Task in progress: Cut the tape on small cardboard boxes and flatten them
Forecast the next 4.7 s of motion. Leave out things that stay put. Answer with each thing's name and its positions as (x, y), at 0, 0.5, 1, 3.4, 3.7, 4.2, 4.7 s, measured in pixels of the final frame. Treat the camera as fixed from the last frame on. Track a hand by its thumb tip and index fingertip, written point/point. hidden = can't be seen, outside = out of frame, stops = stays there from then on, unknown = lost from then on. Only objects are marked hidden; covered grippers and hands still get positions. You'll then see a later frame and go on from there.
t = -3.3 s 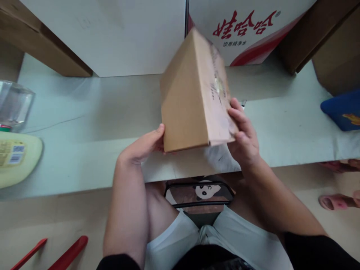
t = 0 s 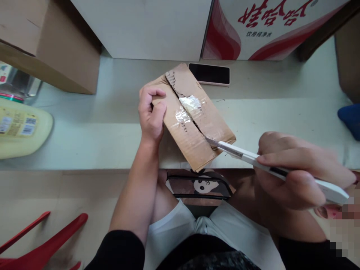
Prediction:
small taped cardboard box: (188, 118) (189, 118) (190, 117) (186, 108) (199, 104) (209, 94) (208, 91)
white utility knife: (278, 171) (286, 173) (243, 146) (241, 118) stops
left hand: (165, 98)/(163, 97) (166, 99)/(164, 98) (167, 100)/(165, 98) (147, 97)/(145, 89) (152, 96)/(160, 94) (155, 99)/(165, 97) (147, 91)/(159, 98)
right hand: (287, 167)/(261, 169) (294, 164)/(269, 171) (232, 160)/(224, 139) (227, 139)/(216, 122) (219, 137)/(225, 129) (213, 134)/(230, 112) (231, 121)/(236, 118)

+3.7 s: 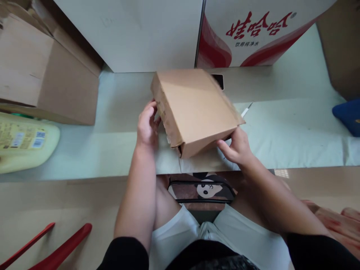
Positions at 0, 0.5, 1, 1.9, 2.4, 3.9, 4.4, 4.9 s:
small taped cardboard box: (195, 111) (204, 102) (202, 99) (197, 125) hidden outside (334, 12) (319, 32)
right hand: (216, 141)/(222, 132) (210, 138)/(226, 116) (227, 125)/(232, 122) (255, 122)/(243, 124) (250, 113)/(253, 108) outside (309, 54)/(323, 49) unknown

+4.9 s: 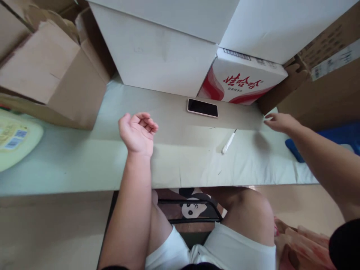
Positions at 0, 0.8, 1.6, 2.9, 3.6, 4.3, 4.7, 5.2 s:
small taped cardboard box: (53, 79) (42, 67) (187, 136) (187, 138) (185, 138) (172, 112) (182, 105) (195, 130)
left hand: (123, 111)/(144, 117) (42, 136)/(68, 147) (101, 117)/(136, 115) (174, 119)/(176, 116) (171, 122)/(177, 117) (148, 118)/(148, 113) (169, 117)/(178, 124) (183, 137)/(176, 143)

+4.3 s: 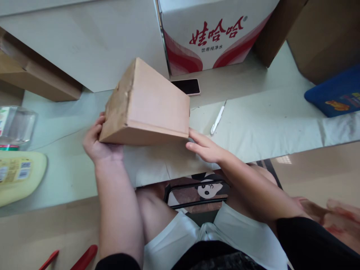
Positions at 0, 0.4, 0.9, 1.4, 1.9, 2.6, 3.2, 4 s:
small taped cardboard box: (146, 105) (153, 93) (172, 118) (158, 132) (160, 131) stops
white utility knife: (218, 119) (218, 119) (218, 119) (218, 119) (217, 119) (212, 118) (233, 115) (221, 151)
left hand: (104, 126)/(104, 120) (126, 117)/(148, 119) (154, 132)/(153, 139) (142, 132)/(134, 121) (140, 134)/(136, 127) (137, 130)/(137, 126) (138, 129)/(140, 122) (135, 131)/(140, 124)
right hand: (184, 147)/(171, 127) (187, 148)/(181, 116) (205, 132)/(193, 127) (190, 144)/(182, 141) (217, 118)/(220, 112) (213, 127)/(204, 117) (249, 110)/(231, 113) (219, 148)/(203, 152)

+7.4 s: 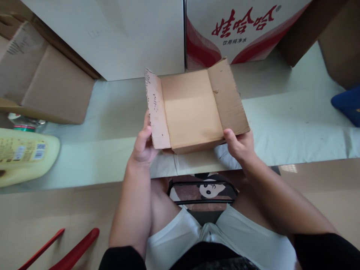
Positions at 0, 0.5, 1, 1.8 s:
small taped cardboard box: (196, 109) (190, 108) (192, 106) (178, 121)
left hand: (148, 126)/(159, 117) (138, 118)/(155, 117) (144, 113)/(155, 126) unknown
right hand: (221, 130)/(222, 136) (223, 142)/(213, 126) (232, 119)/(223, 125) (232, 123)/(224, 120)

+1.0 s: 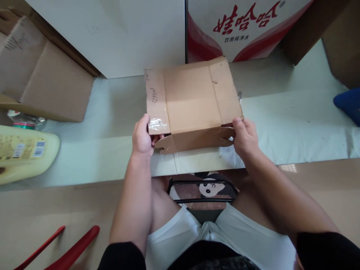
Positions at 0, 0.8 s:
small taped cardboard box: (193, 103) (178, 119)

